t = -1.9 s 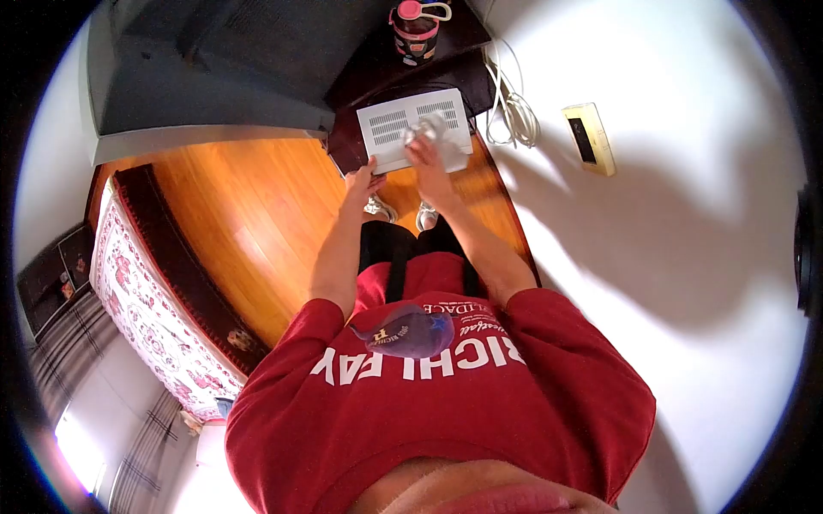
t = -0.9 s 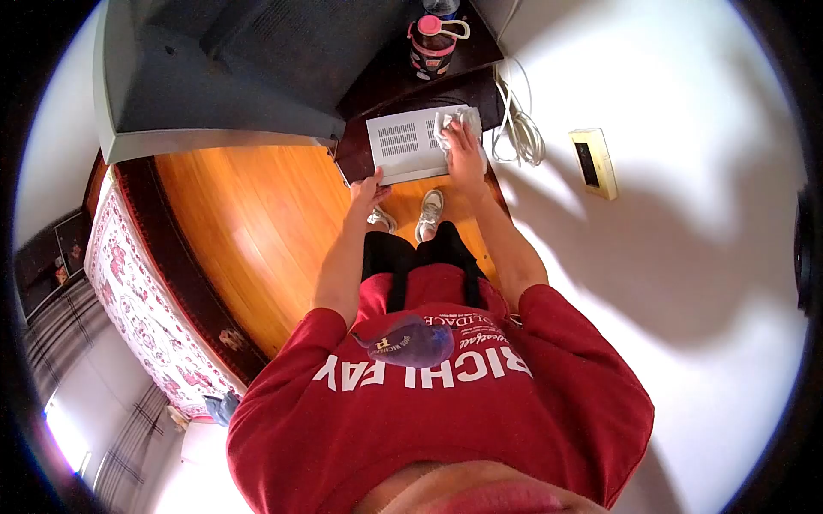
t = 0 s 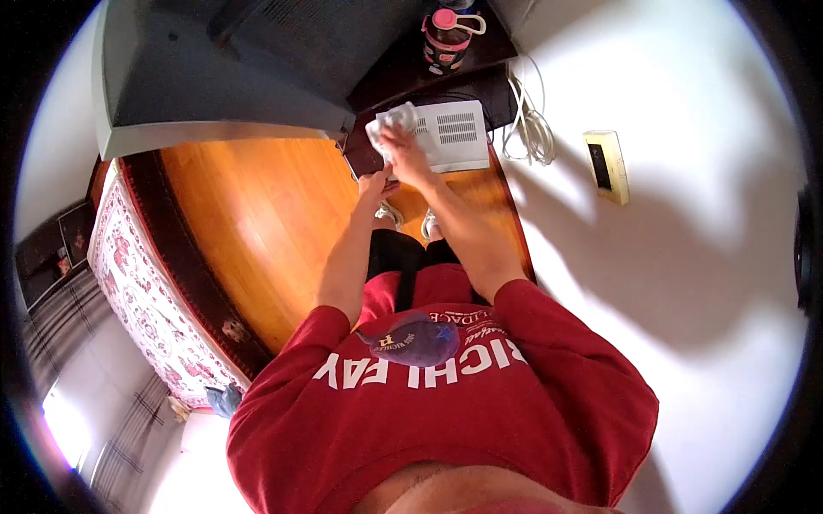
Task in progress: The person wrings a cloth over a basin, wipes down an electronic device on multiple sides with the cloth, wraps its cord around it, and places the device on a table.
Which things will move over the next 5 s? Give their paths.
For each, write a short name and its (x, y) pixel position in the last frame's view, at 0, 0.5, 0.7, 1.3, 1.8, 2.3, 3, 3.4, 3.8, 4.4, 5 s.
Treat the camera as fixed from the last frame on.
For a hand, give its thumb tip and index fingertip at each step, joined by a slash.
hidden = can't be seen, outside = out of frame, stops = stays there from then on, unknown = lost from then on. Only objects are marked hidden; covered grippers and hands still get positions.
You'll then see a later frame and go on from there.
silver and black set-top box: (435, 137) (432, 139) (433, 137) (434, 137) (432, 139) (431, 133) (431, 127) (438, 119) (428, 127) (428, 127) (438, 122)
white cloth: (393, 123) (460, 120) (410, 137) (477, 132) (456, 122) (450, 110) (456, 102) (395, 126) (467, 102) (462, 106) (387, 136)
left hand: (390, 163)/(391, 176) (391, 162)/(392, 173) (391, 162)/(392, 174) (385, 149)/(391, 169) (375, 138)/(383, 160) (391, 161)/(380, 140) (397, 150)/(381, 135) (391, 151)/(374, 137) stops
right hand: (395, 154)/(377, 134) (450, 146)/(442, 127) (413, 168)/(397, 157) (487, 159)/(480, 141) (464, 142)/(455, 127) (465, 126)/(453, 112) (469, 120)/(456, 110) (417, 146)/(398, 140) (468, 128)/(455, 117) (461, 87)/(474, 73) (401, 152)/(395, 140)

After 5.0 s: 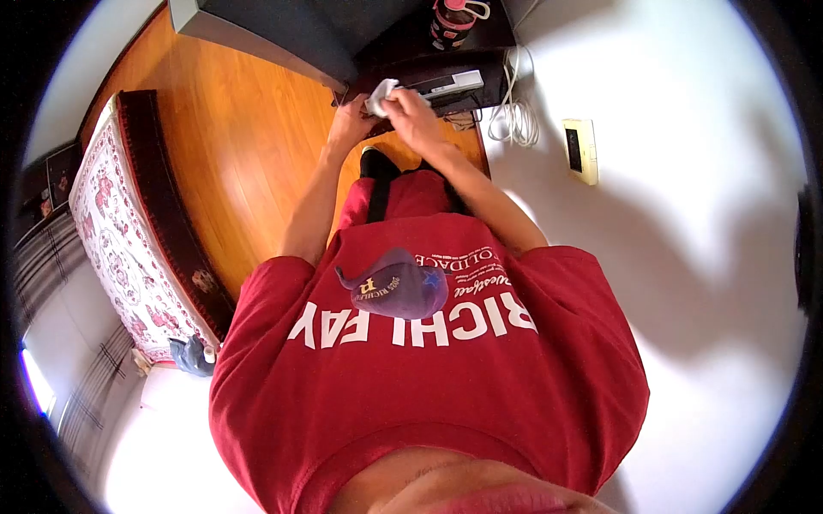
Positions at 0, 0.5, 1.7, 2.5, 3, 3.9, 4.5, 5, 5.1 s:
silver and black set-top box: (431, 91) (433, 89) (417, 97) (423, 97) (423, 99) (424, 98) (435, 91) (421, 121) (417, 122)
white cloth: (382, 96) (407, 87) (429, 95) (468, 82) (467, 70) (469, 76) (482, 79) (462, 98) (454, 99)
right hand: (393, 112)/(389, 101) (407, 107)/(404, 96) (432, 113)/(425, 90) (470, 102)/(462, 78) (472, 81)/(477, 66) (471, 90)/(475, 77) (478, 93)/(486, 82) (462, 107)/(468, 95) (452, 112)/(457, 98)

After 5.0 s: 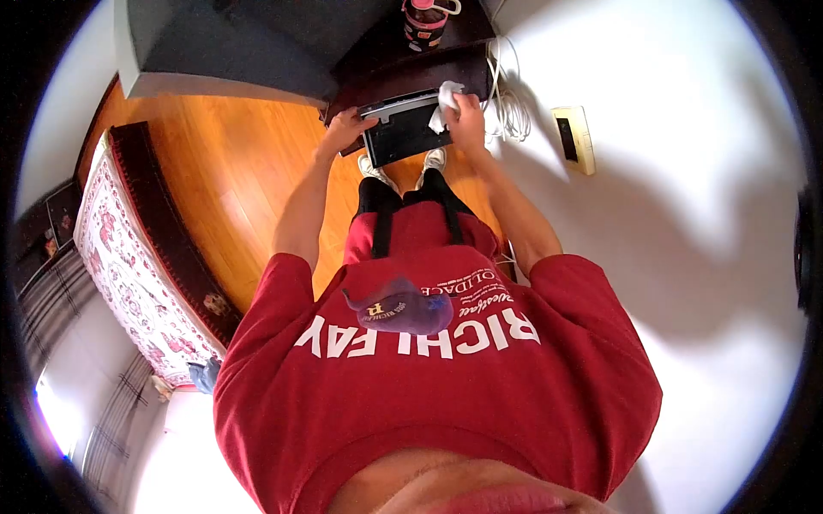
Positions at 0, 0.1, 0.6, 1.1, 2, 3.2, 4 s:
silver and black set-top box: (410, 126) (406, 127) (401, 120) (414, 115) (406, 115) (403, 105) (411, 98)
white cloth: (447, 99) (440, 101) (420, 85) (368, 107) (447, 86) (421, 118) (388, 106)
left hand: (373, 120)/(363, 119) (373, 119)/(366, 119) (359, 112)/(351, 121) (373, 138)/(363, 139) (374, 137)/(364, 140) (372, 132)/(368, 137) (376, 132)/(362, 119)
right hand: (449, 108)/(453, 95) (440, 113)/(443, 99) (423, 102)/(419, 90) (377, 121)/(368, 112) (457, 100)/(447, 87) (432, 137)/(418, 123) (395, 121)/(379, 113)

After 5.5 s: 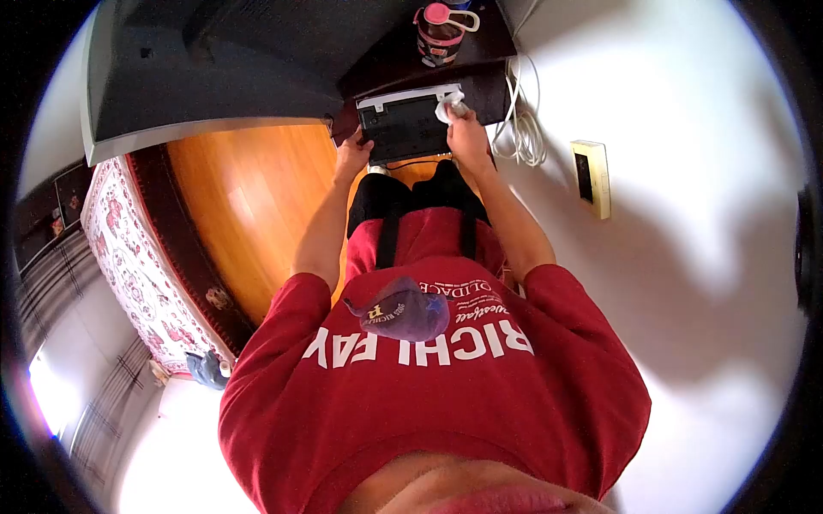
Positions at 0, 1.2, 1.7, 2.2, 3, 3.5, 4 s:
white cloth: (450, 107) (461, 102) (454, 116) (461, 134) (464, 131) (463, 116) (453, 91)
left hand: (372, 142)/(363, 122) (379, 148)/(367, 127) (378, 148)/(368, 128) (381, 147)/(366, 130) (389, 159)/(384, 169) (382, 149)/(358, 140) (392, 131)/(377, 113)
right hand: (448, 127)/(443, 105) (461, 121)/(460, 97) (450, 135)/(458, 109) (460, 153)/(460, 129) (464, 147)/(462, 128) (465, 135)/(465, 115) (458, 109)/(456, 85)

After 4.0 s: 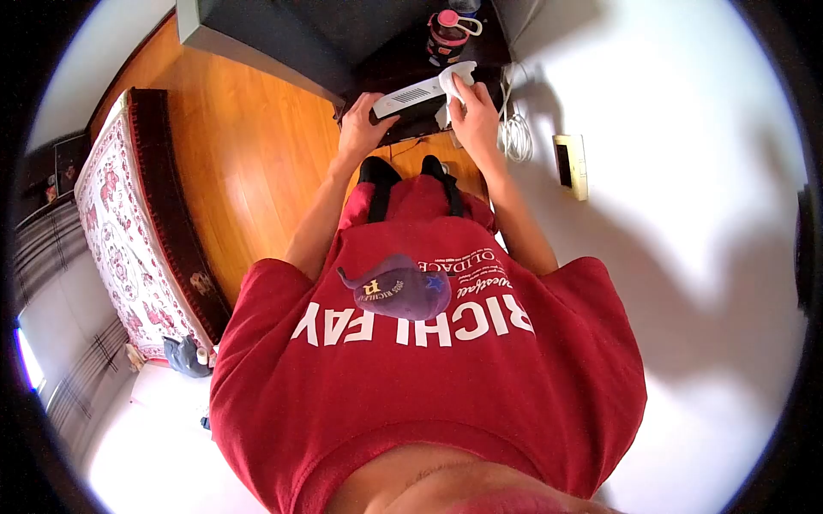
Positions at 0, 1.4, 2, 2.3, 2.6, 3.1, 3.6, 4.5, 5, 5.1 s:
white cloth: (453, 82) (393, 98) (403, 104) (477, 89) (473, 97) (435, 79) (443, 76) (490, 107) (469, 163) (471, 167)
left hand: (395, 115)/(384, 98) (397, 113)/(387, 97) (398, 111)/(387, 93) (400, 115)/(389, 97) (400, 114)/(388, 95) (400, 112)/(389, 94) (401, 114)/(391, 94) (400, 115)/(393, 94) (371, 127)/(364, 119) (370, 128)/(368, 120)
right hand: (456, 99)/(456, 77) (402, 122)/(392, 102) (408, 120)/(399, 93) (472, 104)/(468, 85) (473, 110)/(478, 95) (423, 97)/(429, 90) (439, 86)/(445, 83) (497, 96)/(503, 98) (473, 136)/(474, 137) (473, 138)/(473, 138)

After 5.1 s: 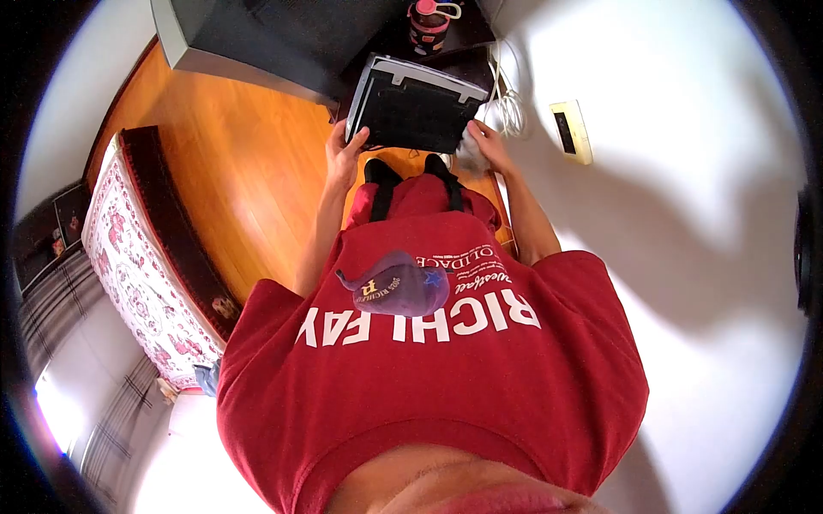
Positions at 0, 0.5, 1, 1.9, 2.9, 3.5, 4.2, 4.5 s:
silver and black set-top box: (415, 105) (427, 114) (413, 101) (408, 95) (405, 98) (409, 92) (410, 93) (423, 82)
white cloth: (472, 152) (495, 153) hidden hidden (425, 75) (432, 66) (433, 71) (384, 101)
left hand: (366, 129)/(363, 122) (378, 136)/(379, 128) (383, 131)/(359, 108) (398, 110)/(381, 103) (399, 111)/(380, 104) (400, 110)/(382, 100) (400, 111)/(381, 102) (393, 109)/(379, 100)
right hand: (469, 123)/(469, 123) (480, 125)/(480, 126) (449, 119)/(468, 101) (420, 84)/(427, 70) (418, 82)/(422, 75) (431, 74)/(434, 65) (435, 75)/(439, 71) (393, 102)/(398, 95)

